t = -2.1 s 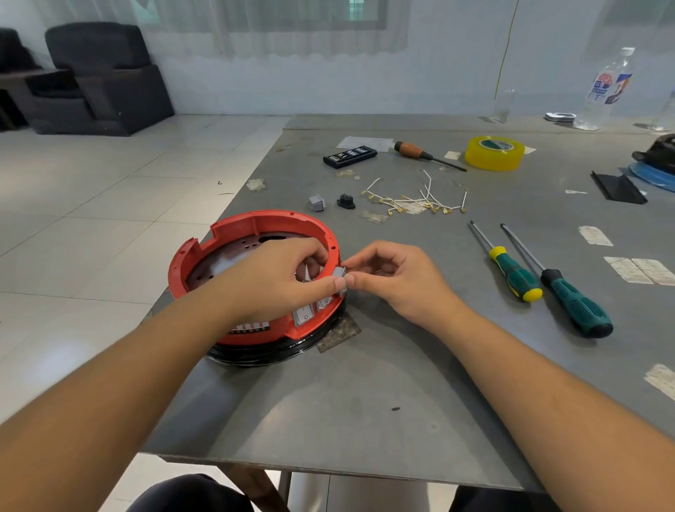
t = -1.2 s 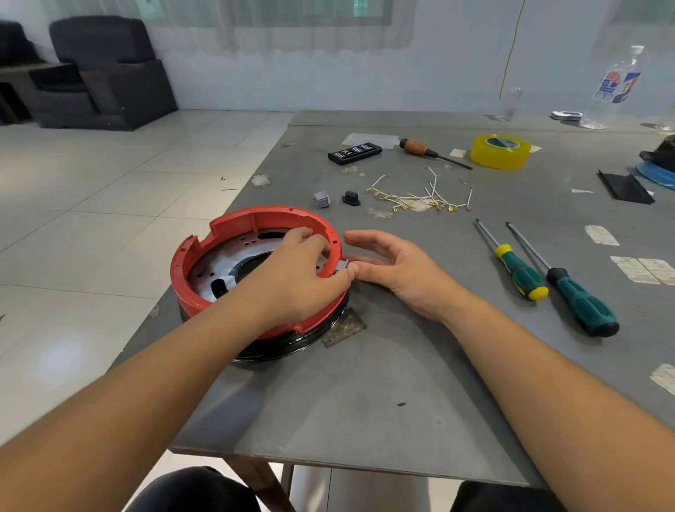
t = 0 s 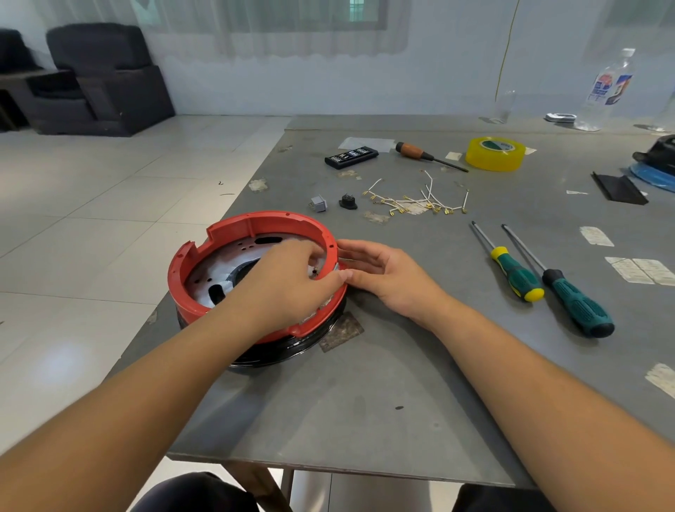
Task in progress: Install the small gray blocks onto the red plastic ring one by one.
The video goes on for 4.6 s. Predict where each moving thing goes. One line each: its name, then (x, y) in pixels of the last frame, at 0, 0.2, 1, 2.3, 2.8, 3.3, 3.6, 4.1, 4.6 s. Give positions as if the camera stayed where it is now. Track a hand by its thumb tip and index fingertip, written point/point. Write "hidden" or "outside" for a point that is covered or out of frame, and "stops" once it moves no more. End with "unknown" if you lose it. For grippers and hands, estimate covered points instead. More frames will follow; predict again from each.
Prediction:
small gray block: (338, 273) (338, 273) (330, 297) stops
small gray block: (319, 204) (319, 204) (319, 204) (351, 221) (361, 242) (359, 237) (359, 230) (359, 236) (358, 236)
left hand: (344, 268)/(333, 263) (344, 275)/(340, 279) (344, 259)/(339, 242) (343, 246)/(345, 222) (353, 231)/(357, 222) (352, 234)/(357, 213) (350, 231)/(356, 211) (359, 252)/(358, 226) (361, 253)/(358, 227)
right hand: (346, 276)/(340, 246) (351, 275)/(339, 253) (360, 265)/(344, 242) (342, 235)/(351, 210) (350, 258)/(357, 218) (350, 247)/(359, 221) (359, 241)/(356, 216) (363, 241)/(358, 228) (364, 243)/(358, 230)

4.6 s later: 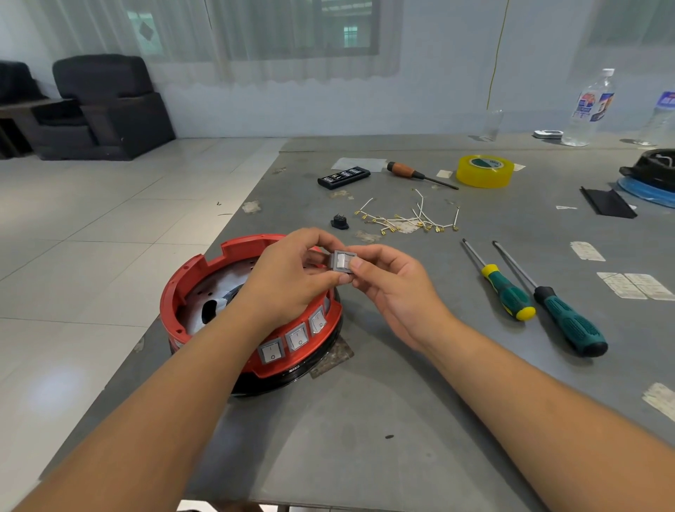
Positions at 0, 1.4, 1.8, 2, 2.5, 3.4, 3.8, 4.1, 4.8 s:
small gray block: (317, 322) (317, 322) (317, 322) (317, 322) (317, 322) (317, 322) (317, 322) (317, 322) (333, 312)
small gray block: (342, 261) (339, 303) (332, 302) (330, 303) (330, 305) (324, 303) (322, 303) (322, 304) (336, 297)
left hand: (349, 275)/(344, 250) (299, 245)/(306, 245) (312, 280)/(319, 276) (316, 286)/(324, 284) (317, 287)/(325, 288) (320, 290)/(325, 286) (319, 289)/(325, 286) (311, 288)/(317, 292) (304, 283)/(310, 288)
right hand: (352, 265)/(346, 252) (346, 311)/(345, 290) (338, 310)/(336, 287) (334, 312)/(336, 288) (340, 308)/(337, 286) (334, 306)/(335, 287) (332, 306)/(331, 283) (308, 326)/(326, 288) (311, 347)/(320, 279)

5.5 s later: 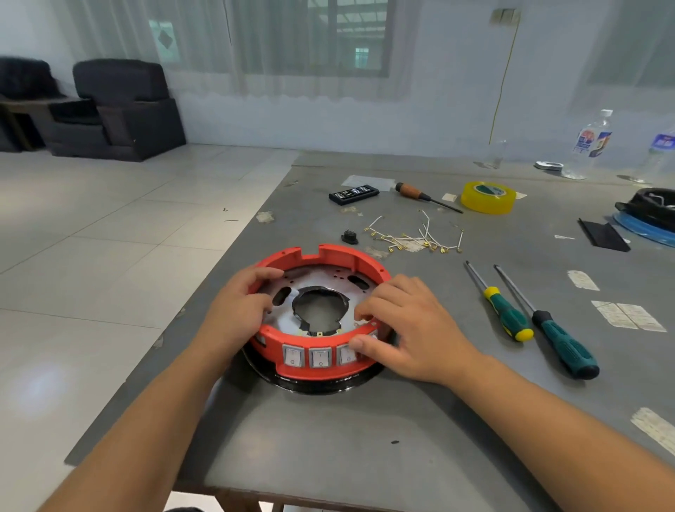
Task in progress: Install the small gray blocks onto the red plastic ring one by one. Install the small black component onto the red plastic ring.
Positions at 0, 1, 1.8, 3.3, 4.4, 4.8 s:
red plastic ring with black base: (319, 315) (326, 331) (341, 330) (340, 303) (338, 286) (342, 288)
small gray block: (347, 355) (337, 393) (376, 378) hidden (355, 239) (349, 239)
small gray block: (371, 340) (368, 386) (400, 366) hidden (343, 238) (337, 239)
small black component: (349, 238) (349, 239) (377, 244) hidden (354, 280) (361, 270)
left hand: (265, 306)/(284, 274) (278, 256)/(295, 253) (286, 255)/(302, 272) (290, 270)/(300, 256) (291, 293)/(303, 297) (316, 308)/(321, 301)
right hand: (352, 333)/(360, 315) (348, 244)/(343, 231) (386, 235)/(373, 235) (337, 269)/(333, 277) (362, 258)/(348, 271) (359, 272)/(350, 259)

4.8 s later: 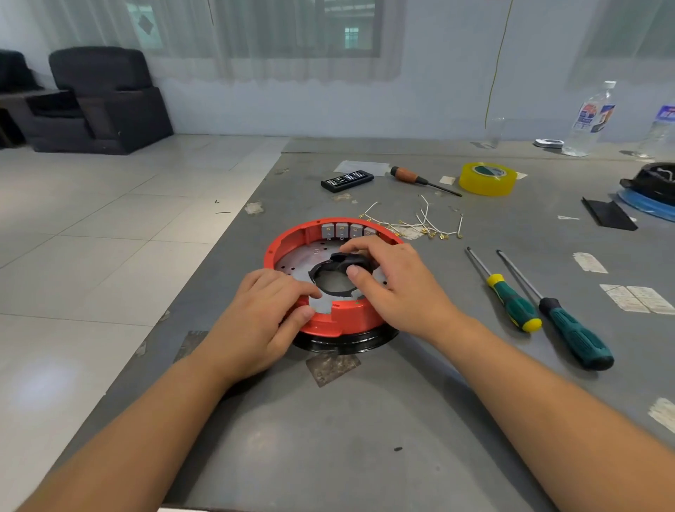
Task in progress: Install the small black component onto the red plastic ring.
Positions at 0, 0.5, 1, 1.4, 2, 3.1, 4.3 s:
small gray block: (342, 230) (322, 230) stops
small gray block: (328, 230) (309, 234) stops
small black component: (356, 263) (351, 282) (342, 281) (339, 278) (339, 285) (338, 296) (338, 292)
left hand: (308, 306)/(314, 297) (317, 309)/(316, 299) (323, 293)/(325, 271) (330, 289)/(325, 265) (333, 299)/(332, 278) (335, 313)/(329, 292) (340, 302)/(335, 287)
right hand: (353, 266)/(344, 251) (354, 278)/(341, 272) (341, 281)/(338, 264) (354, 275)/(341, 264) (348, 283)/(346, 277) (349, 289)/(338, 283) (348, 291)/(352, 288)

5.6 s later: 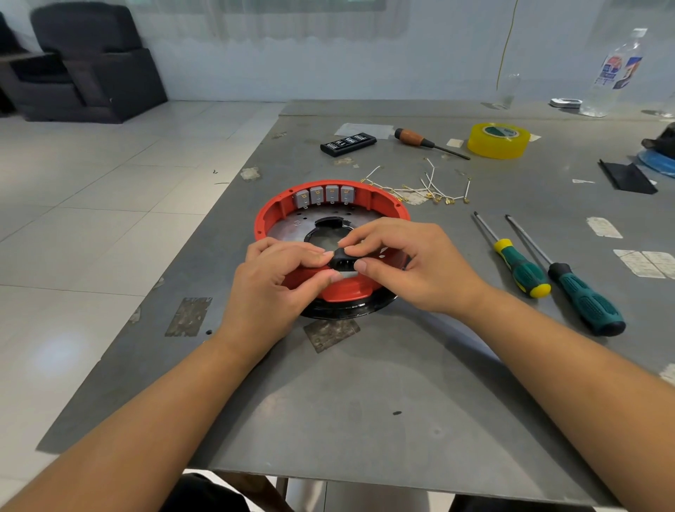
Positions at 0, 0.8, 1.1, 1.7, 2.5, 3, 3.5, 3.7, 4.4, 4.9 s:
red plastic ring with black base: (332, 248) (332, 248) (332, 248) (334, 248) (333, 249) (333, 243) (333, 234) (333, 234) (334, 237) (335, 240)
small black component: (343, 261) (341, 264) (342, 265) (347, 268) (347, 268) (343, 244) (342, 227) (342, 231) (347, 240) (345, 244)
left hand: (341, 276)/(331, 259) (338, 278)/(328, 269) (337, 276)/(335, 255) (340, 297)/(339, 256) (343, 303)/(335, 259) (348, 289)/(329, 225) (344, 280)/(326, 209) (343, 280)/(325, 213) (350, 286)/(333, 223) (350, 294)/(332, 229)
right hand: (363, 259)/(356, 251) (361, 259)/(352, 255) (360, 262)/(356, 255) (358, 293)/(355, 252) (353, 297)/(354, 250) (349, 295)/(349, 224) (355, 280)/(348, 211) (356, 280)/(348, 213) (354, 282)/(351, 220) (349, 298)/(352, 223)

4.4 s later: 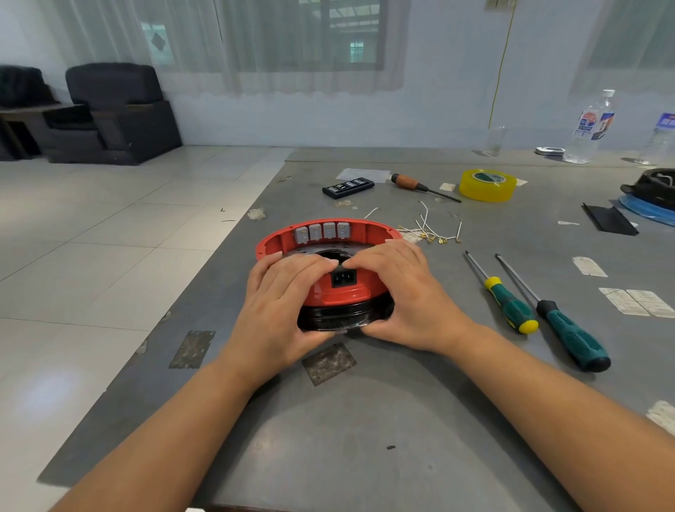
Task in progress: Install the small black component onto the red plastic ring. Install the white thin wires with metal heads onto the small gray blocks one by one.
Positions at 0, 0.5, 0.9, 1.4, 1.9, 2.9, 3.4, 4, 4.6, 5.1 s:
red plastic ring with black base: (332, 273) (333, 277) (335, 281) (330, 291) (350, 294) (357, 309) stops
small gray block: (314, 232) (315, 232) (328, 233) (352, 238) (399, 253) hidden hidden hidden hidden hidden
small gray block: (302, 235) (302, 234) (314, 235) (338, 236) (389, 248) (412, 272) (412, 272) (412, 272) (412, 272) hidden
small black component: (344, 277) (343, 281) (330, 299) (276, 281) hidden hidden hidden hidden hidden hidden
bunch of white wires with metal heads: (422, 231) (422, 231) (422, 231) (422, 231) (422, 231) (405, 229) (403, 234) (395, 233) stops
white wire with metal heads: hidden hidden hidden hidden hidden hidden hidden (411, 240) (373, 223) (343, 246)
left hand: (346, 320)/(331, 261) (347, 328)/(330, 267) (341, 334)/(325, 281) (287, 299)/(302, 275) (287, 269)/(290, 243) (293, 274)/(305, 248) (295, 273)/(309, 247) (294, 271)/(309, 245) (298, 256)/(315, 246) (319, 270)/(321, 265)
right hand: (351, 316)/(347, 258) (346, 332)/(349, 261) (362, 309)/(370, 285) (367, 311)/(368, 283) (344, 333)/(380, 325) (400, 236)/(393, 236) (401, 246)/(408, 249) (415, 245)/(413, 247) (371, 227)/(375, 225) (341, 252)/(351, 242)

